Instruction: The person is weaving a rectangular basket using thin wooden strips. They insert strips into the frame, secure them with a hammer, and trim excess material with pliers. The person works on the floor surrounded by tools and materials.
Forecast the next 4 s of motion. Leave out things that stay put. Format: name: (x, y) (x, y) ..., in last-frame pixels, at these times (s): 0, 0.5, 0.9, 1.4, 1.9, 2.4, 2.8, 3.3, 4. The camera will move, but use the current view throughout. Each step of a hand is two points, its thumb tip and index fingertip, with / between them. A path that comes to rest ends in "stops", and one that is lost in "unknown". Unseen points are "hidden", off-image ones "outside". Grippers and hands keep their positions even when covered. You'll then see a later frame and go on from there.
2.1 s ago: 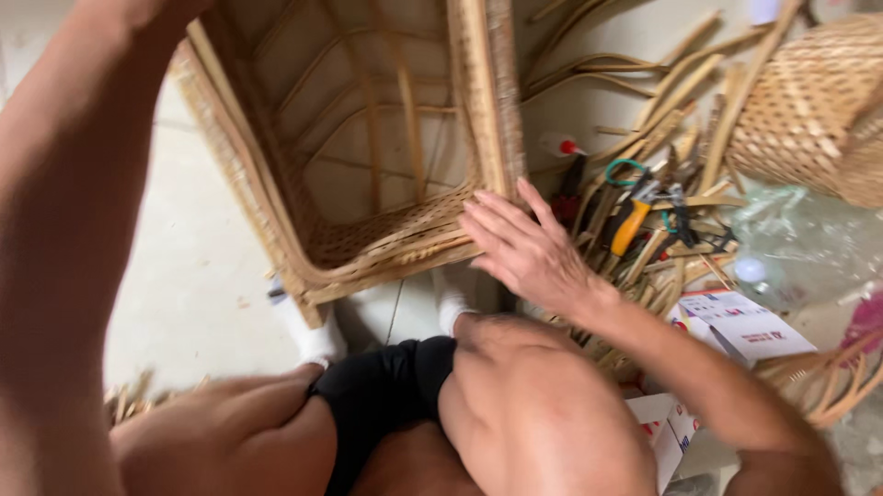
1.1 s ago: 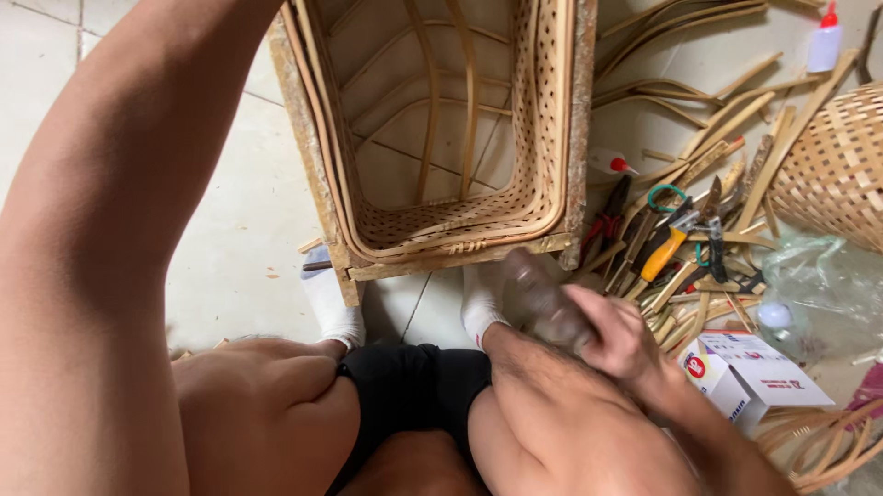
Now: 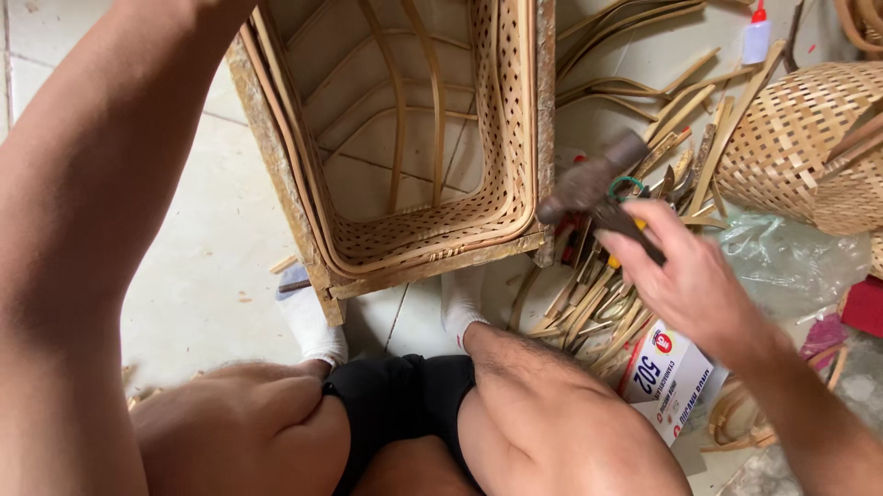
rectangular woven basket in wooden frame: (393, 110) (381, 114) (394, 111) (408, 107) (389, 121) (417, 112) (415, 105) (431, 104) (385, 138)
ball-peen hammer: (637, 234) (638, 232) (554, 237) (448, 240) (583, 302) (499, 293) stops
left hand: (296, 448)/(324, 425) (294, 449)/(327, 429) (299, 454)/(324, 437) (305, 453)/(326, 434) (296, 453)/(317, 430) (302, 454)/(318, 429) (315, 452)/(327, 425) (307, 452)/(318, 421) (308, 445)/(316, 425)
right hand: (608, 249)/(613, 221) (549, 221)/(559, 192) (498, 236)/(496, 200) (420, 247)/(410, 224) (593, 283)/(594, 271) (541, 290)/(543, 283) (367, 277)/(364, 263) (373, 278)/(381, 272) (488, 258)/(498, 250)

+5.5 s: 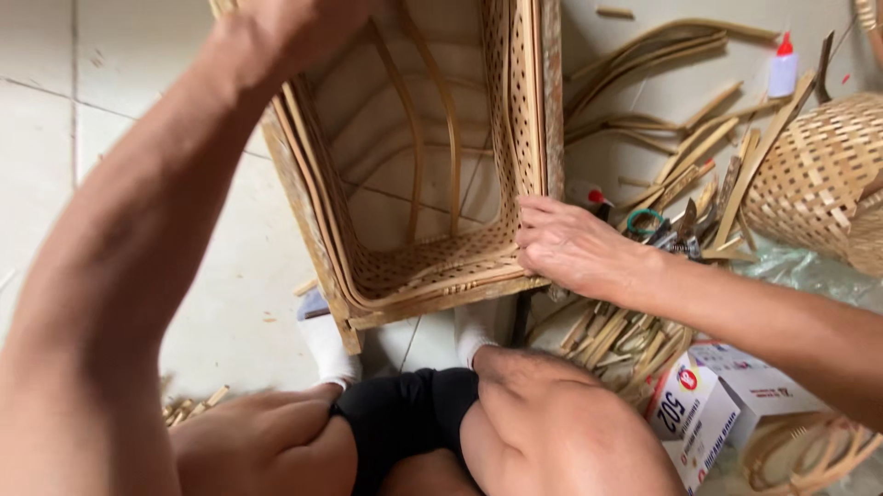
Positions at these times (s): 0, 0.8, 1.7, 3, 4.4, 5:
rectangular woven basket in wooden frame: (403, 127) (437, 115) (425, 105) (451, 102) (473, 128) (469, 124)
left hand: (379, 176)/(377, 181) outside outside (416, 0)/outside outside outside
right hand: (532, 267)/(536, 262) (434, 11)/outside (335, 144)/(337, 132) (354, 154)/(337, 146) (569, 110)/(538, 77) (564, 105)/(532, 77)

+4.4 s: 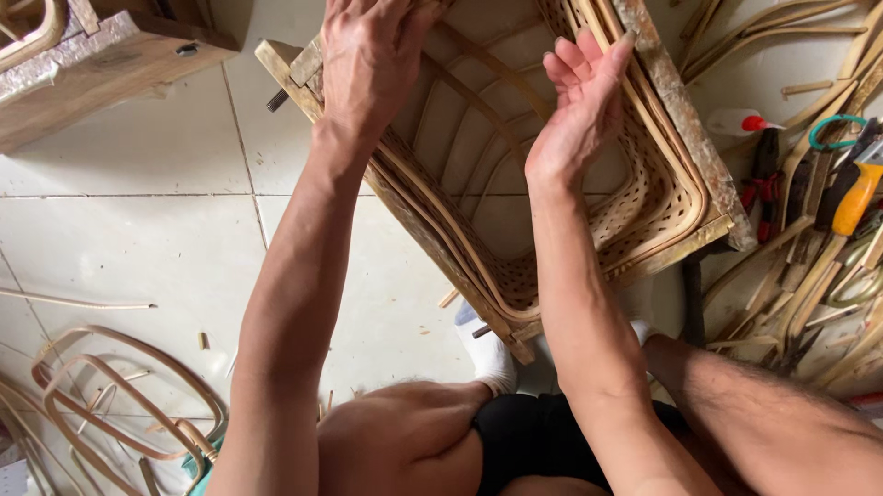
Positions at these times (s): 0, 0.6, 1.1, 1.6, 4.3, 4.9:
rectangular woven basket in wooden frame: (510, 127) (506, 126) (483, 136) (455, 139) hidden hidden
left hand: (433, 6)/outside outside outside outside unknown

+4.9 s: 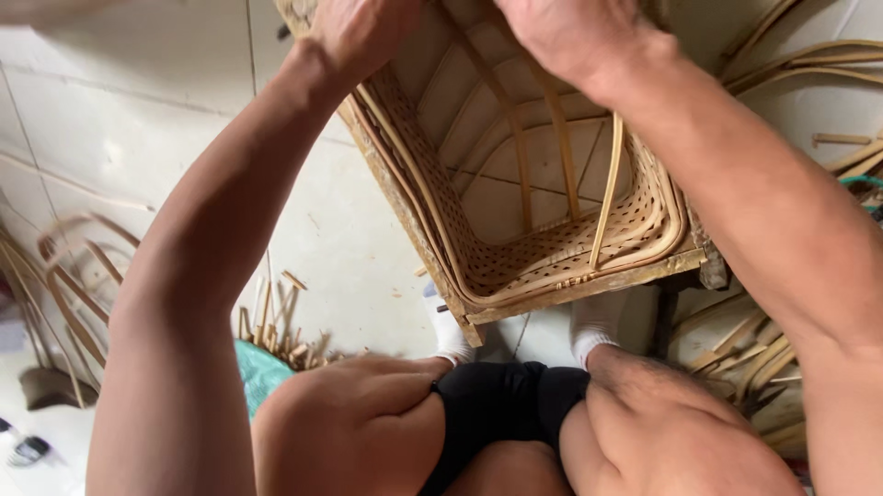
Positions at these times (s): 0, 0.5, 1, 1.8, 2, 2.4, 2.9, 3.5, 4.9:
rectangular woven basket in wooden frame: hidden (495, 119) (394, 118) (487, 100) (488, 88) stops
ball-peen hammer: (666, 314) (666, 314) (666, 314) (725, 210) (419, 221) (356, 237) (248, 60) (294, 46) (260, 154)
arched thin bamboo strip: (614, 103) (598, 89) (454, 9) stops
right hand: outside/(515, 15) (604, 329)/(602, 296) (682, 224)/(684, 199) (766, 80)/(682, 129) (470, 117)/(428, 164) (366, 151)/(349, 193) outside outside (279, 149)/(284, 128)

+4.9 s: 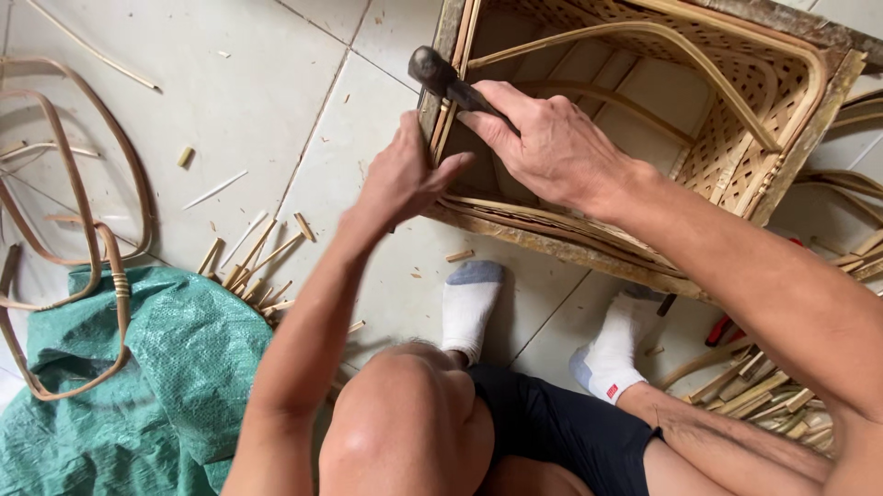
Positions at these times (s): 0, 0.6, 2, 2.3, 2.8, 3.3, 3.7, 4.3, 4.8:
rectangular woven basket in wooden frame: (628, 121) (628, 121) (588, 132) (638, 154) (609, 137) (644, 161) (601, 121) stops
ball-peen hammer: (504, 124) (546, 161) (690, 375) (697, 359) (689, 338) stops
red-handled pliers: (724, 328) (724, 328) (724, 328) (724, 328) (724, 328) (778, 335) (666, 202) (516, 106) (515, 112)
arched thin bamboo strip: (648, 28) (648, 28) (776, 91) outside (743, 68) (708, 78) (621, 36) stops
left hand: (447, 152)/(414, 118) (394, 161)/(393, 150) (549, 277)/(567, 238) (573, 300)/(604, 235) (750, 220)/(728, 206) (543, 214)/(538, 209) (463, 133)/(392, 77) (436, 140)/(434, 103) (437, 140)/(439, 96)
right hand: (481, 120)/(476, 98) (527, 160)/(519, 134) (670, 381)/(681, 378) (661, 357)/(679, 350) (716, 317)/(758, 326) (769, 345)/(771, 343) (695, 262)/(662, 218) (569, 145)/(576, 133) (565, 150)/(553, 141)

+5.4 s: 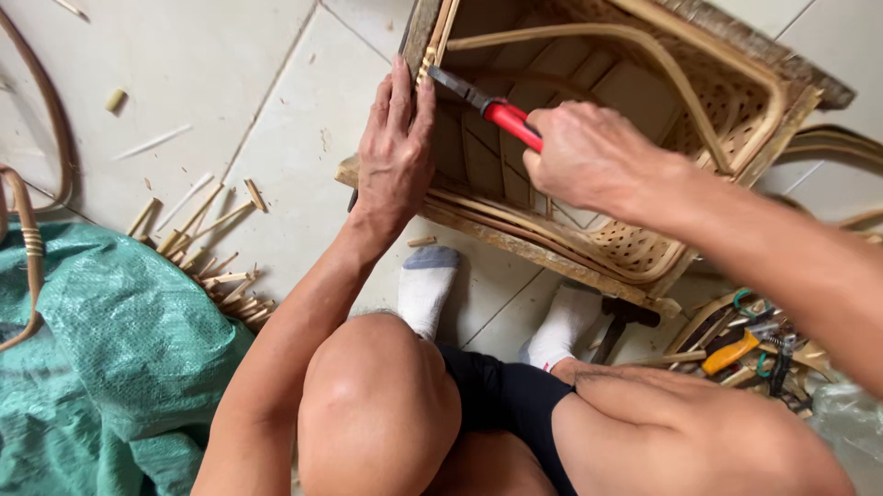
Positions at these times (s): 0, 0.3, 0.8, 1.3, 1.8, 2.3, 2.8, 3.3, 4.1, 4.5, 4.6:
rectangular woven basket in wooden frame: (593, 121) (593, 121) (593, 121) (593, 121) (593, 121) (593, 121) (593, 121) (622, 140) (600, 130) (592, 122) (590, 121)
red-handled pliers: (499, 113) (531, 117) (474, 189) (477, 199) (479, 192) (482, 207) (488, 213) (769, 204) (673, 353) (669, 338) (678, 338)
left hand: (415, 131)/(429, 83) (368, 75)/(364, 43) (420, 192)/(349, 142) (433, 192)/(376, 155) (425, 200)/(363, 161) (444, 209)/(438, 230) (450, 214)/(450, 229) (507, 21)/outside (568, 43)/(579, 32) (596, 14)/outside (594, 5)/outside
right hand: (541, 153)/(548, 148) (564, 187)/(561, 185) (524, 228)/(538, 227) (515, 236)/(525, 218) (528, 230)/(535, 217) (529, 248)/(538, 223) (531, 261)/(548, 233) (748, 262)/(722, 263) (646, 362)/(657, 374) (650, 357)/(670, 362) (678, 355)/(694, 362)

